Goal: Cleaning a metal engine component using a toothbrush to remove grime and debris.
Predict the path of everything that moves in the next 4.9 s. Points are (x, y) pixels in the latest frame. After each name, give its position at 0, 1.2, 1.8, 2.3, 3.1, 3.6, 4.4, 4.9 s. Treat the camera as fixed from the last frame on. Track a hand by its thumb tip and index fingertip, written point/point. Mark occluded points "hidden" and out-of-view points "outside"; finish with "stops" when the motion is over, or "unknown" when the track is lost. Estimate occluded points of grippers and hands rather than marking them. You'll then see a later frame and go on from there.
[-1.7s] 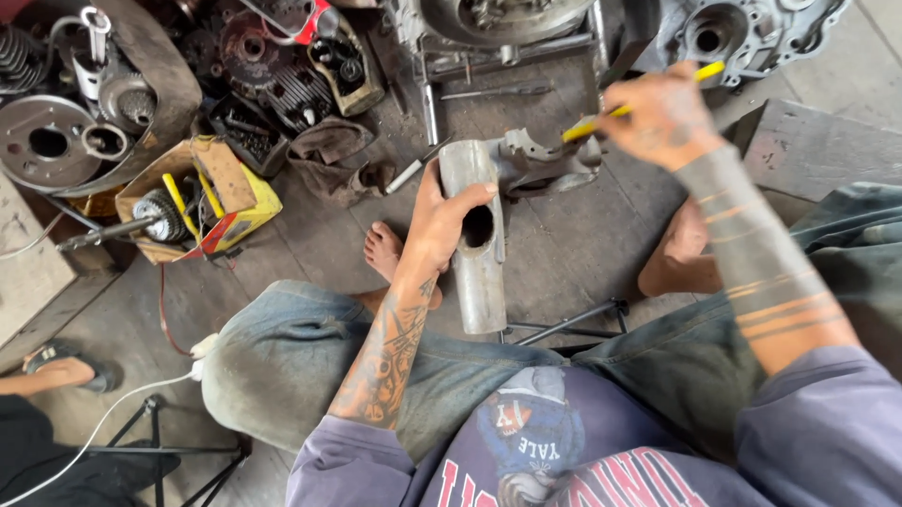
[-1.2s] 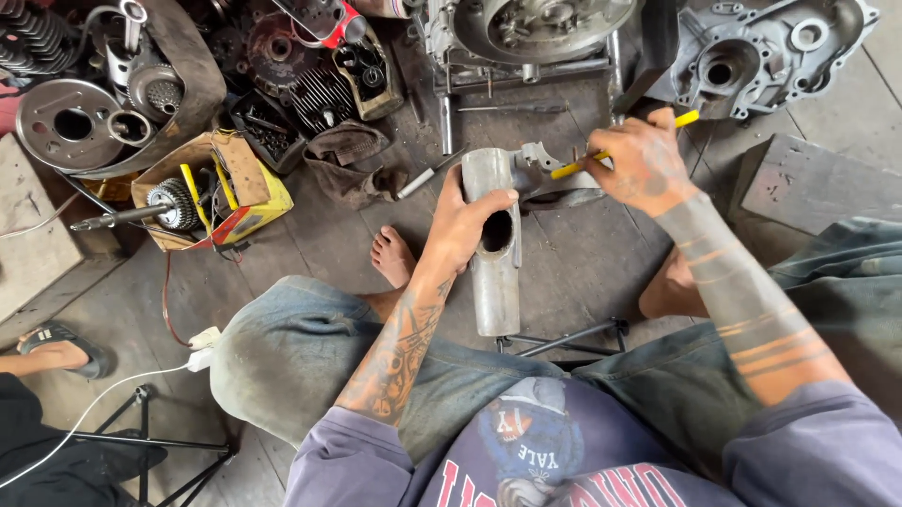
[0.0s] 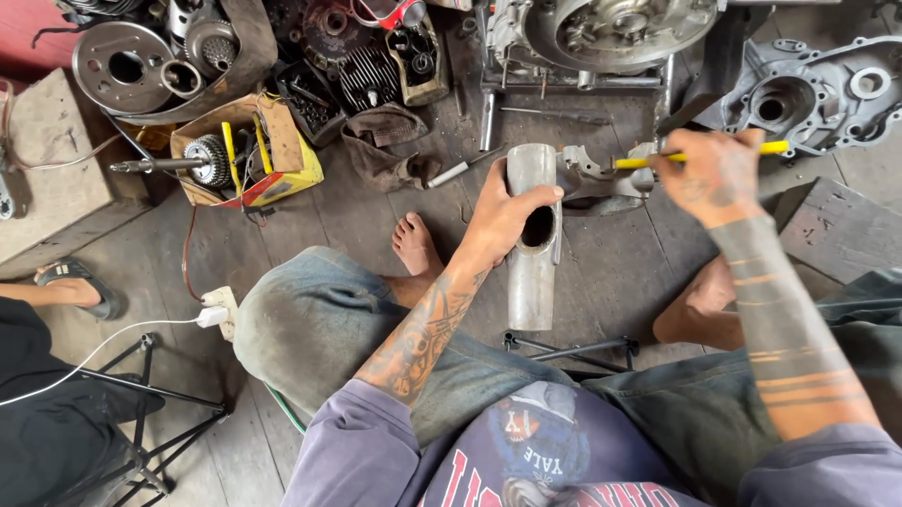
yellow toothbrush: (699, 155) (669, 167) (648, 170) (642, 174) (694, 147) (674, 156) (699, 143) (648, 155)
left hand: (549, 192)/(526, 163) (569, 190)/(529, 163) (571, 190)/(529, 162) (540, 179)/(520, 157) (549, 185)/(525, 158) (549, 188)/(527, 161) stops
right hand: (660, 156)/(674, 166) (630, 169)/(639, 171) (606, 176)/(614, 172) (604, 181)/(616, 179) (647, 142)/(663, 150) (628, 156)/(638, 161) (647, 155)/(667, 157) (602, 173)/(622, 175)

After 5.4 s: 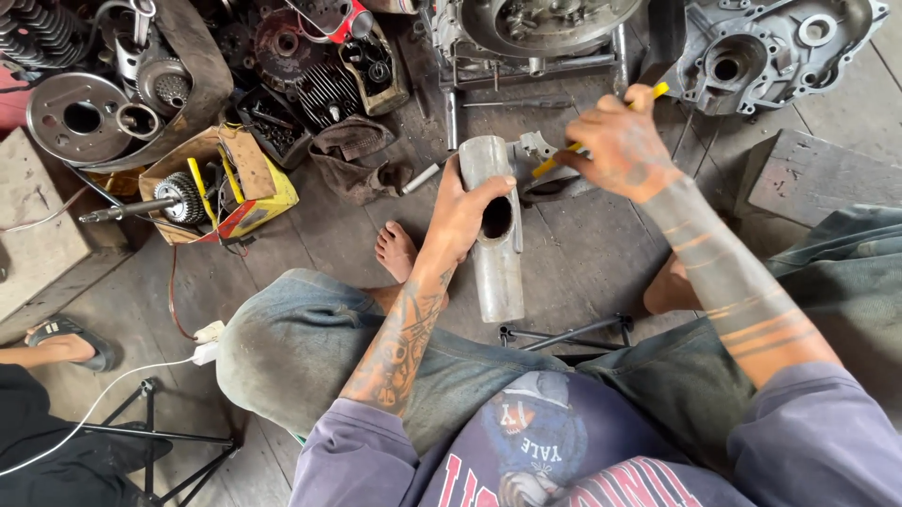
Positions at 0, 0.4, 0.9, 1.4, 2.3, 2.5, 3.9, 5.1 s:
yellow toothbrush: (599, 132) (600, 128) (656, 105) (613, 134) (617, 115) (620, 112) (628, 123) (627, 121)
left hand: (502, 183)/(482, 156) (512, 191)/(490, 157) (509, 190)/(491, 157) (516, 191)/(496, 155) (524, 196)/(501, 156) (524, 197)/(503, 156) (522, 193)/(501, 156) (517, 190)/(497, 153)
right hand: (558, 155)/(579, 150) (566, 154)/(574, 149) (618, 126)/(630, 120) (575, 161)/(589, 154) (578, 135)/(596, 133) (579, 127)/(600, 128) (588, 145)/(606, 136) (587, 145)/(606, 138)

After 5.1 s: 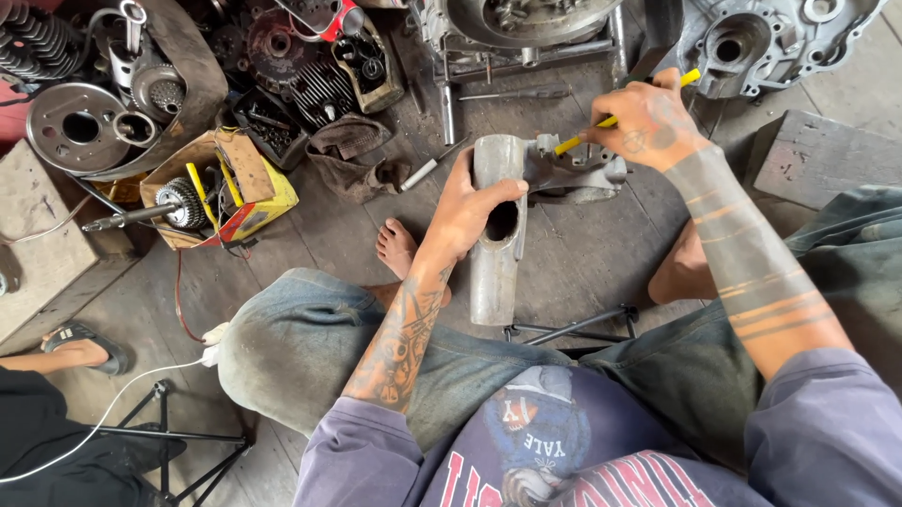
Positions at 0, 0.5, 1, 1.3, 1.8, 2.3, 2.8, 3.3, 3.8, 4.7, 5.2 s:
yellow toothbrush: (626, 114) (633, 108) (633, 113) (633, 109) (635, 110) (618, 122) (605, 130) (618, 123) (612, 111) (612, 103) (611, 104)
right hand: (586, 140)/(605, 132) (591, 132)/(611, 128) (593, 136)/(607, 133) (592, 131)/(615, 129) (597, 135)/(613, 125) (581, 141)/(590, 149) (570, 158)/(586, 150) (582, 148)/(591, 147) (579, 136)/(585, 133) (565, 129)/(589, 127) (557, 128)/(592, 132)

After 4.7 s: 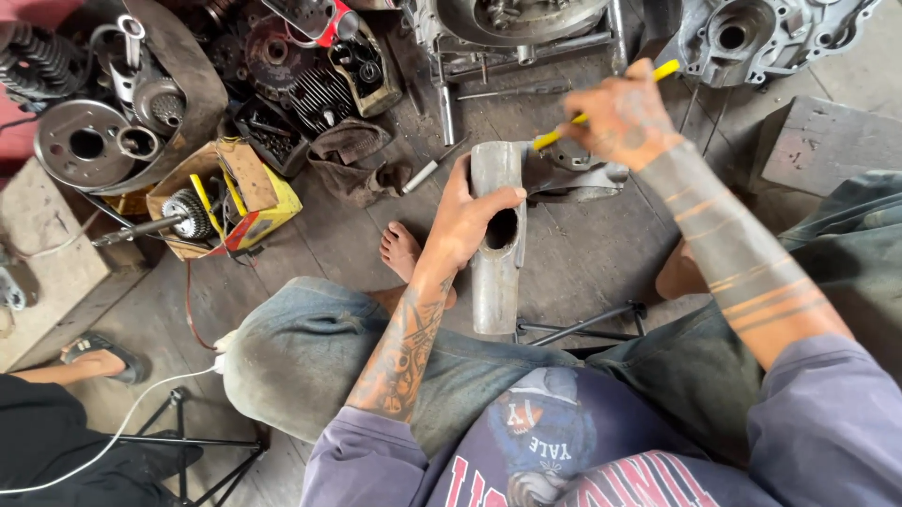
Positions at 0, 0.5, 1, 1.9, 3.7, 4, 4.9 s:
gray metal engine casing with tube: (516, 215) (518, 217) (515, 213) (514, 199) (533, 204) (529, 201) (526, 199)
yellow toothbrush: (605, 106) (603, 107) (610, 109) (578, 162) (579, 129) (606, 90) (580, 133)
left hand: (513, 194)/(490, 155) (517, 197)/(495, 158) (511, 193)/(489, 158) (514, 167)/(471, 154) (525, 181)/(499, 156) (516, 176)/(493, 154) (531, 170)/(489, 148)
right hand: (559, 133)/(583, 131) (551, 132)/(586, 136) (571, 131)/(587, 134) (577, 170)/(578, 171) (565, 137)/(573, 147) (586, 95)/(598, 102) (569, 141)/(577, 143)

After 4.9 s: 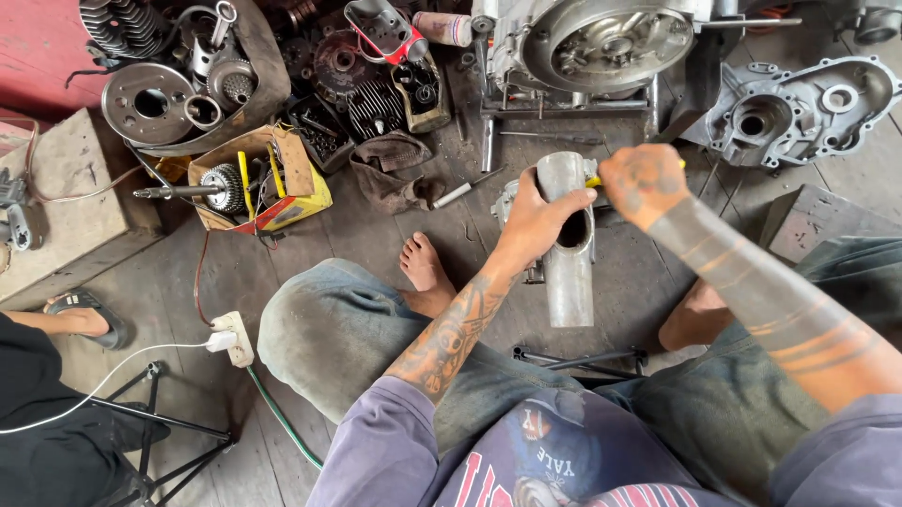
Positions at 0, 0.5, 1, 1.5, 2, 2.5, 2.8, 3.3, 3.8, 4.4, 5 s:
gray metal engine casing with tube: (581, 220) (576, 220) (563, 212) (556, 207) (559, 213) (554, 217) (557, 218) (561, 219) stops
yellow toothbrush: (631, 173) (631, 183) (609, 175) (596, 175) (616, 157) (607, 176) (605, 181) (623, 161) (608, 181) (612, 180) (625, 162)
left hand: (597, 192)/(549, 170) (583, 198)/(548, 171) (560, 188)/(529, 169) (568, 181)/(522, 165) (573, 189)/(528, 169) (571, 190)/(527, 172) (574, 193)/(529, 172) (575, 196)/(533, 174) (572, 199)/(532, 175) (568, 205)/(538, 179) (576, 203)/(538, 177)
right hand: (620, 179)/(627, 181) (653, 188)/(646, 162) (630, 184)/(618, 164) (578, 183)/(578, 170) (610, 167)/(609, 157) (607, 186)/(601, 180) (605, 191)/(603, 185) (615, 175)/(612, 173) (607, 191)/(607, 187) (609, 193)/(606, 185) (615, 178)/(615, 172)

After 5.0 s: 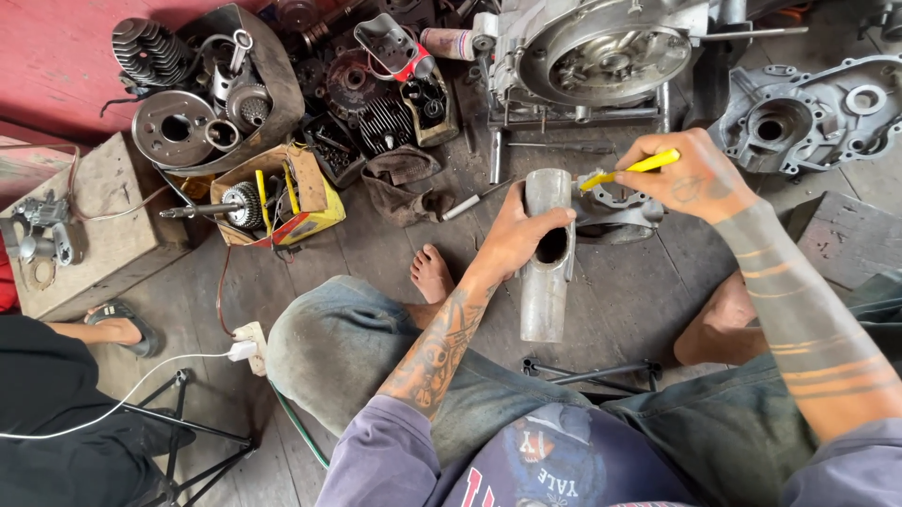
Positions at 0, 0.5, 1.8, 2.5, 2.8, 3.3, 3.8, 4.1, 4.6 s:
yellow toothbrush: (630, 169) (609, 191) (629, 180) (623, 181) (642, 159) (606, 199) (613, 190) (615, 185) (611, 180)
right hand: (620, 185)/(620, 179) (614, 202)/(608, 197) (622, 190)/(619, 189) (619, 192)/(616, 191) (631, 178)/(628, 171) (612, 207)/(600, 200) (617, 202)/(608, 195) (615, 195)/(612, 194) (604, 194)/(599, 185)

